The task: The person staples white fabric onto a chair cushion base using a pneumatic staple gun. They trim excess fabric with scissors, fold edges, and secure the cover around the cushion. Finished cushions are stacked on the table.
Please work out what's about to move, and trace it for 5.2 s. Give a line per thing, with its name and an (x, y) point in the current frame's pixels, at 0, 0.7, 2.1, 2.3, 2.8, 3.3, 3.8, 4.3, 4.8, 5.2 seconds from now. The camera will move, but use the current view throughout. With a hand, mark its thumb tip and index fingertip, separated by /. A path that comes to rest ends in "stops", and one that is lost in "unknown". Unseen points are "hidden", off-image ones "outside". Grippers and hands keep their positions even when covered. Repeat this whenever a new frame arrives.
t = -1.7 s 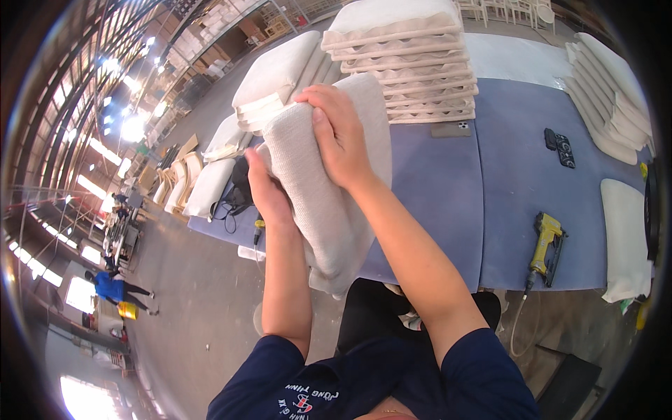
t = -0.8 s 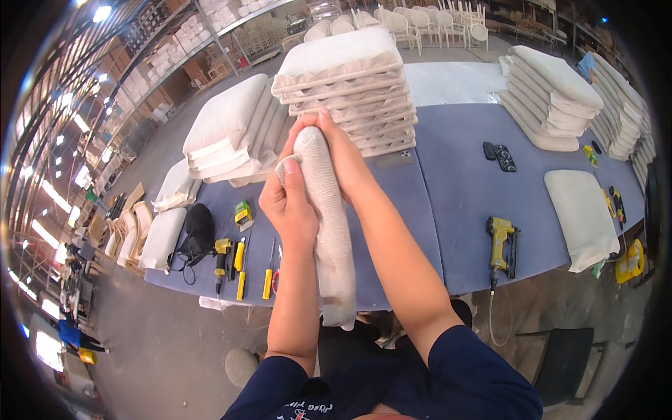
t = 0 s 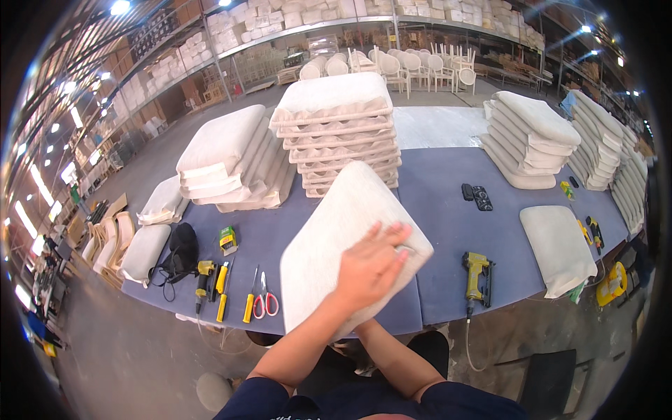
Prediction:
white fabric-covered seat cushion: (349, 247) (347, 298) (338, 271) (327, 291) (318, 293) stops
yellow pneumatic staple gun: (477, 277) (477, 277) (477, 277) (477, 277) (474, 273) (462, 295) (400, 321) stops
left hand: (395, 252)/(391, 253) (405, 309)/(396, 311) (361, 270)/(352, 277) (382, 303)/(374, 306) (387, 306)/(380, 310) (387, 303)/(379, 307) (386, 303)/(378, 309) (387, 305)/(378, 309) (383, 305)/(383, 304) (382, 306)/(379, 307)
right hand: (339, 275)/(334, 261) (419, 365)/(416, 362) (436, 347)/(433, 345) (462, 321)/(461, 317) (466, 297)/(476, 278) (454, 295)/(459, 302) (395, 335)/(401, 328) stops

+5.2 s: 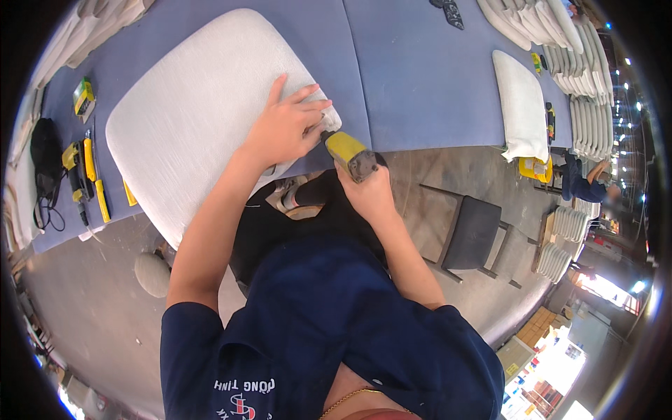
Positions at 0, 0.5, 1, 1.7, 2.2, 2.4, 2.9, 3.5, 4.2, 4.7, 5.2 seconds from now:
white fabric-covered seat cushion: (211, 124) (212, 123) (214, 120) (214, 119) (213, 121) (213, 118) (216, 123) (214, 124) (231, 119) (211, 67) (248, 99)
yellow pneumatic staple gun: (350, 155) (347, 165) (347, 163) (342, 165) (336, 166) (339, 166) (336, 173) (330, 173) (382, 156) (372, 158) (367, 165)
left hand: (321, 125)/(314, 126) (317, 129)/(325, 119) (312, 132)/(313, 126) (307, 138)/(307, 133) (306, 137)/(300, 139) (301, 140)/(298, 140) (304, 137)/(306, 135) (301, 134)/(302, 133) (296, 149)/(281, 148) (215, 37)/(220, 56) (311, 98)/(292, 111)
right hand: (338, 168)/(344, 161) (336, 179)/(343, 169) (332, 175)/(338, 167) (328, 176)/(335, 171) (325, 180)/(330, 172) (326, 180)/(332, 172) (324, 185)/(330, 175) (321, 188)/(326, 177) (363, 163)/(368, 161) (357, 168)/(361, 163) (353, 178)/(358, 167)

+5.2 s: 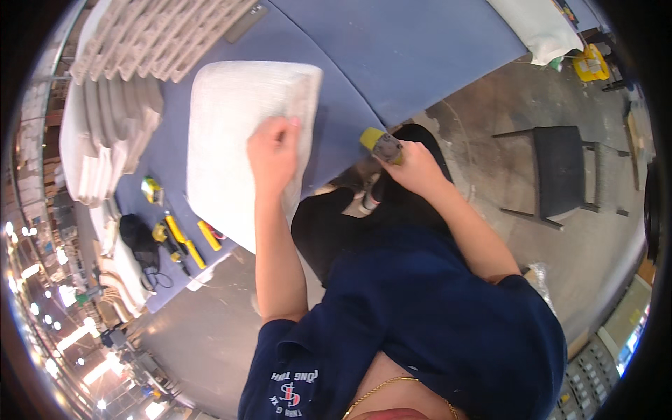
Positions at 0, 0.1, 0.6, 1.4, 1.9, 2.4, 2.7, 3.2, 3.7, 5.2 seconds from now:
white fabric-covered seat cushion: (247, 147) (256, 155) (261, 154) (260, 158) (259, 156) (255, 157) (258, 159) stops
yellow pneumatic staple gun: (382, 145) (386, 148) (382, 152) (364, 148) (367, 156) (365, 154) (366, 159) (367, 158) (365, 156) (358, 169)
left hand: (292, 120)/(286, 136) (321, 127)/(309, 140) (324, 137)/(314, 148) (324, 135)/(317, 145) (324, 141)/(319, 148) (322, 148)/(316, 155) (320, 150)/(315, 155) (320, 153)/(313, 159) (323, 156)/(315, 161) (315, 168)/(306, 172)
right hand: (383, 162)/(385, 149) (386, 166)/(387, 152) (372, 171)/(377, 160) (362, 167)/(361, 153) (365, 174)/(364, 160) (360, 170)/(363, 160) (361, 175)/(362, 164) (360, 174)/(362, 165) (356, 174)/(358, 163) (350, 185)/(352, 178)

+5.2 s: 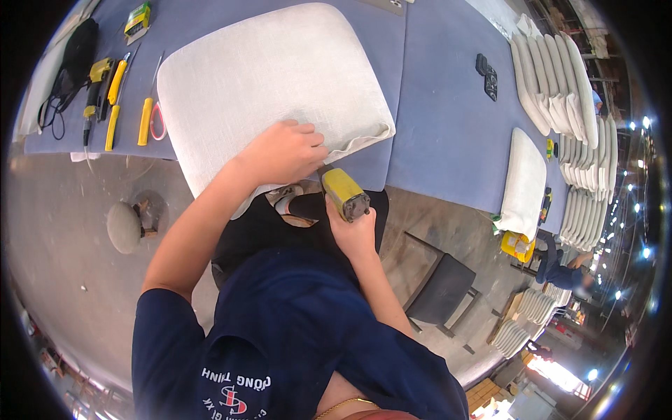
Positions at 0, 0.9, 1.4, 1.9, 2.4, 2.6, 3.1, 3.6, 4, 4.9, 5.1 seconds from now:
white fabric-covered seat cushion: (273, 102) (277, 100) (308, 86) (305, 92) (300, 90) (301, 89) (301, 87) (300, 88) (303, 83) (306, 88) (305, 90)
yellow pneumatic staple gun: (344, 192) (396, 196) (382, 199) (349, 179) (350, 174) (352, 178) (345, 176) (342, 181) (355, 186) (350, 185) (347, 182)
left hand: (318, 161)/(307, 157) (204, 131)/(187, 108) (326, 149)/(315, 140) (330, 138)/(321, 136) (331, 139)/(322, 138) (326, 142)/(318, 139) (322, 140)/(317, 139) (318, 145)/(311, 144) (296, 120)/(287, 122) (330, 146)/(316, 144) (329, 144)/(316, 144)
right hand: (327, 199)/(332, 193) (381, 197)/(386, 193) (368, 202)/(372, 201) (335, 193)/(343, 182) (336, 185)/(341, 178) (337, 187)/(342, 181) (330, 188)/(336, 184) (328, 193)/(334, 187) (340, 190)/(344, 182) (337, 195)/(344, 187) (334, 195)/(342, 184)

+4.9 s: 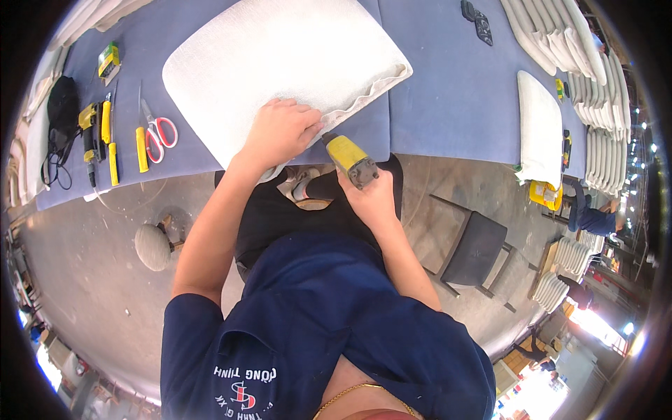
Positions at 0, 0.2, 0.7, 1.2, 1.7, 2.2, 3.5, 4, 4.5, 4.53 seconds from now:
yellow pneumatic staple gun: (351, 161) (347, 158) (347, 156) (338, 159) (335, 165) (336, 168) (325, 166) (416, 145) (429, 113) (428, 112)
left hand: (321, 127)/(306, 128) (319, 125)/(307, 128) (317, 127)/(305, 130) (313, 129)/(304, 131) (306, 134)/(298, 135) (302, 135)/(296, 136) (301, 132)/(292, 131) (304, 139)/(295, 128) (298, 141)/(287, 139) (296, 142)/(285, 140)
right hand: (339, 175)/(345, 165) (336, 175)/(342, 162) (332, 171)/(340, 161) (328, 174)/(333, 164) (324, 178)/(329, 169) (322, 179)/(327, 172) (313, 178)/(319, 174) (401, 154)/(409, 151) (398, 123)/(432, 106) (396, 123)/(429, 106)

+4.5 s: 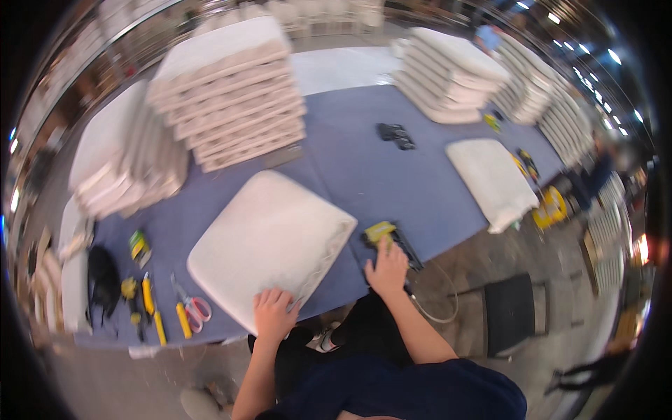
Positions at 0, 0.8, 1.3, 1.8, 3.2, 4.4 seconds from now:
yellow pneumatic staple gun: (388, 241) (392, 246) (392, 246) (392, 246) (389, 244) (385, 256)
left hand: (299, 303)/(291, 303) (297, 304)/(289, 305) (297, 304)/(289, 305) (298, 303)/(290, 305) (250, 314)/(241, 304) (259, 307)/(246, 293)
right hand: (371, 261)/(388, 236) (372, 262)/(385, 241) (374, 259)/(385, 241) (377, 257)/(384, 239) (375, 260)/(384, 239) (382, 269)/(388, 257)

